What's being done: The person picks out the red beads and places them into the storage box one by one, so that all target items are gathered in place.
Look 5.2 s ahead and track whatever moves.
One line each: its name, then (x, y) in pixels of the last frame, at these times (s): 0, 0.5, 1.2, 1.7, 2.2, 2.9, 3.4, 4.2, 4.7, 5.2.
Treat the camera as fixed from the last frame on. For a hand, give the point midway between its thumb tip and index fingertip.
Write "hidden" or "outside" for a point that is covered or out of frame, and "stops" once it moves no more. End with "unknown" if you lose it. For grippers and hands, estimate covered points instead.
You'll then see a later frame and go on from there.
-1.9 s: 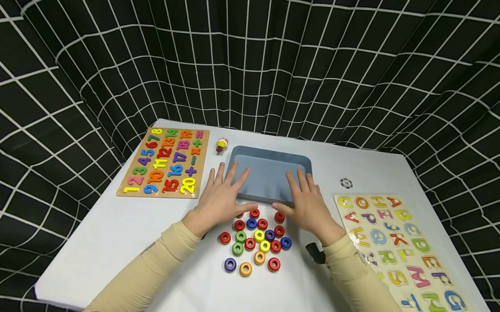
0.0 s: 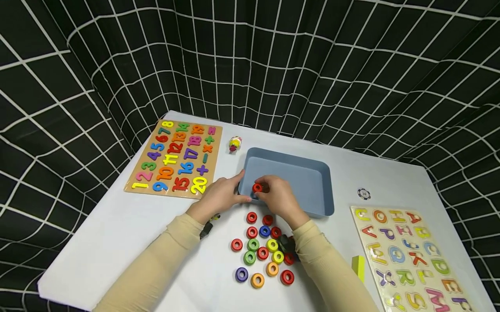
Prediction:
red ring bead: (287, 277) (287, 277) (287, 277) (288, 274) (287, 275) (264, 190) (264, 196) stops
right hand: (260, 188) (259, 188) (299, 226) (296, 269) (290, 278) (268, 192) (271, 191) (293, 243) (294, 259) (296, 256)

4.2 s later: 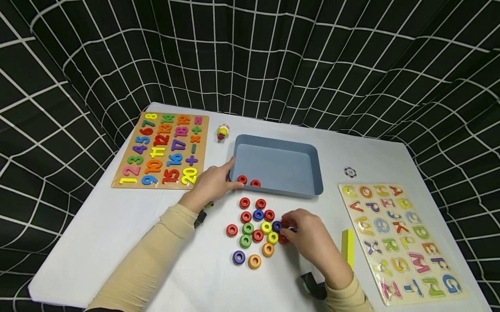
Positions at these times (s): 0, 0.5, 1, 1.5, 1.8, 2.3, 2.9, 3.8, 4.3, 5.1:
red ring bead: (283, 238) (283, 237) (283, 236) (275, 185) (268, 178) (266, 184) stops
red ring bead: (286, 222) (286, 222) (286, 222) (286, 222) (286, 222) (286, 222) (286, 222) (292, 199) (280, 182) (276, 186)
right hand: (286, 225) (287, 239) (288, 236) (278, 186) (271, 178) (279, 178) (286, 195) (294, 201) (283, 182) (279, 190)

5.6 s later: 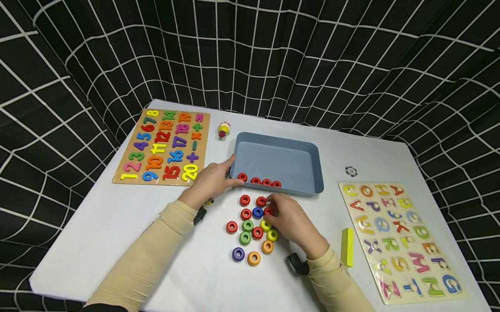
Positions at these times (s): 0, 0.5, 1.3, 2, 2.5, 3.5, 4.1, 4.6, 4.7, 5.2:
red ring bead: (268, 212) (269, 210) (283, 188) (286, 180) (283, 186) stops
red ring bead: (257, 233) (257, 233) (257, 233) (257, 233) (257, 233) (278, 208) (301, 179) (311, 189) stops
right hand: (270, 211) (271, 212) (288, 188) (295, 180) (277, 203) (282, 210) (306, 178) (307, 179) (305, 180) (257, 207)

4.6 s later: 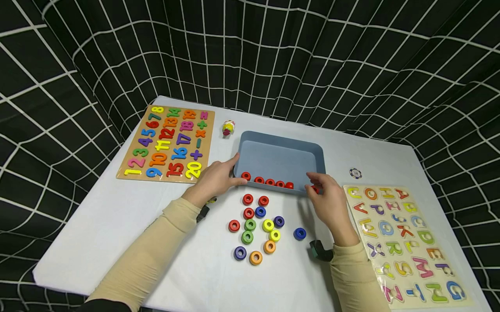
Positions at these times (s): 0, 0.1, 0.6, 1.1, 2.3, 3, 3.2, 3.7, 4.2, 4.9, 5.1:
red ring bead: (234, 226) (234, 226) (234, 226) (233, 226) (298, 182) (304, 189) stops
red ring bead: (248, 213) (248, 213) (248, 213) hidden hidden hidden hidden (247, 214) (250, 198) (256, 166) (256, 166)
right hand: (312, 180) (310, 181) (261, 207) (237, 229) (301, 183) (313, 180) (308, 181) (253, 214) (253, 201) (259, 167) (259, 166)

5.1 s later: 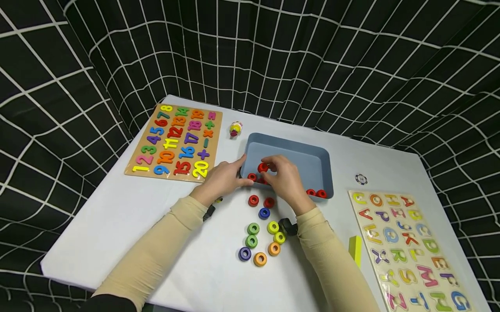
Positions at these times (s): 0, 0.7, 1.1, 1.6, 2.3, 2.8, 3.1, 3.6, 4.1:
red ring bead: (263, 167) (254, 142) stops
red ring bead: (253, 200) (253, 200) (253, 200) (253, 201) (270, 166) (272, 171) (285, 155) stops
right hand: (267, 168) (259, 186) (254, 198) (255, 203) (272, 167) (279, 166) (282, 168) (273, 191) (270, 203)

